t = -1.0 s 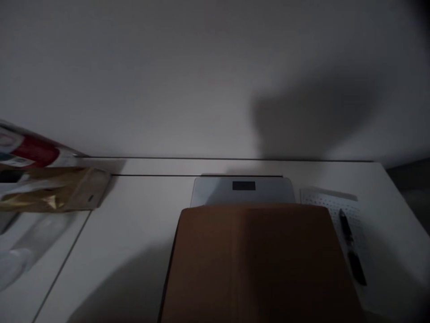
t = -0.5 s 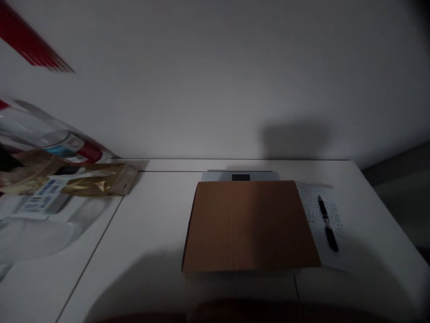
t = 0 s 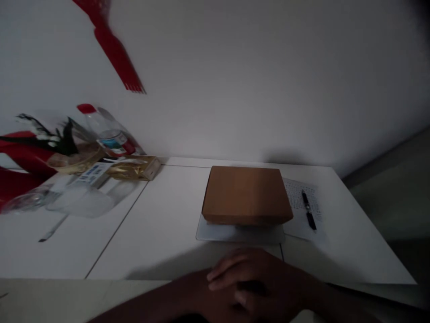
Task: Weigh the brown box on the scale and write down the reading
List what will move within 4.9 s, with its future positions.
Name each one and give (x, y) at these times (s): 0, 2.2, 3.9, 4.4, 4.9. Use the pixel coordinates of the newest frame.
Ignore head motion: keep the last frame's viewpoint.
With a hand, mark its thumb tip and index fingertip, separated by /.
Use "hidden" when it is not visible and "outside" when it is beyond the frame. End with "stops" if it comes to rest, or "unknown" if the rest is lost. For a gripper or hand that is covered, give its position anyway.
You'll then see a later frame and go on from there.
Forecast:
brown cardboard box: (247, 195) (248, 195) (131, 214) (139, 215) (144, 212)

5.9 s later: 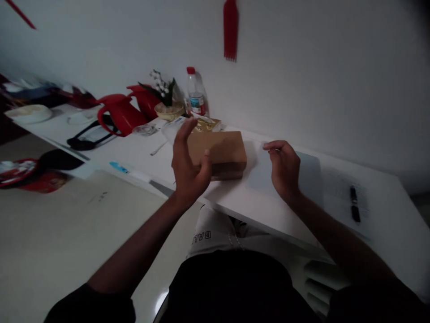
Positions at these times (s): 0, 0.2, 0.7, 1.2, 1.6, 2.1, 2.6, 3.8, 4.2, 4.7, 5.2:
black pen: (354, 204) (354, 204) (354, 203) (353, 202) (403, 200) (390, 213) (383, 208) (387, 207) stops
left hand: (213, 153)/(196, 120) (264, 172)/(280, 140) (381, 272)/(408, 277) (351, 260)/(377, 253) (352, 260)/(372, 250) (353, 259)/(369, 248) stops
right hand: (272, 150)/(265, 150) (299, 166)/(295, 173) (366, 193)/(365, 192) (353, 200)/(354, 197) (391, 194)/(385, 188) (360, 191)/(356, 198) (353, 192)/(354, 203) stops

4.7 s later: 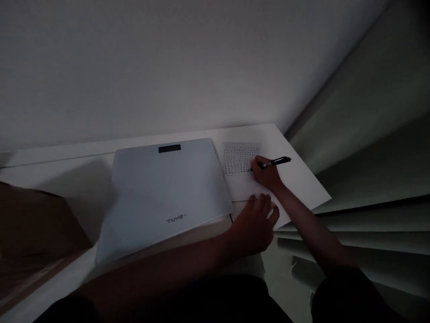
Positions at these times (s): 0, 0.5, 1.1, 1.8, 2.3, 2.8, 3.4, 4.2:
brown cardboard box: (20, 242) (20, 242) (20, 242) (20, 242) (20, 242) (20, 242) (20, 242) outside
black pen: (271, 163) (272, 162) (269, 164) (263, 171) stops
left hand: (271, 227)/(275, 207) (271, 227)/(275, 207) (272, 228)/(276, 207) (270, 224)/(277, 206) (245, 259)/(253, 244) outside/(107, 306) outside unknown
right hand: (252, 162)/(255, 171) (252, 162)/(255, 171) (267, 156)/(263, 150) (268, 156)/(258, 149) (270, 154)/(263, 149) unknown

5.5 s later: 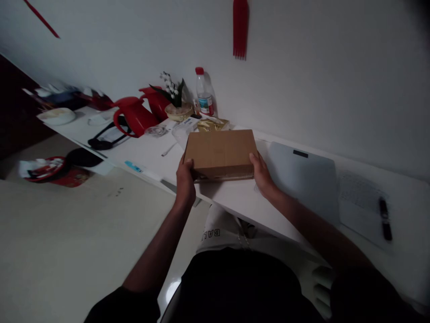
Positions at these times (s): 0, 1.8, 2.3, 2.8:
brown cardboard box: (221, 154) (314, 168) (315, 169) (329, 168)
left hand: (191, 160)/(195, 151) (287, 160)/(287, 155) (286, 159)/(286, 153) unknown

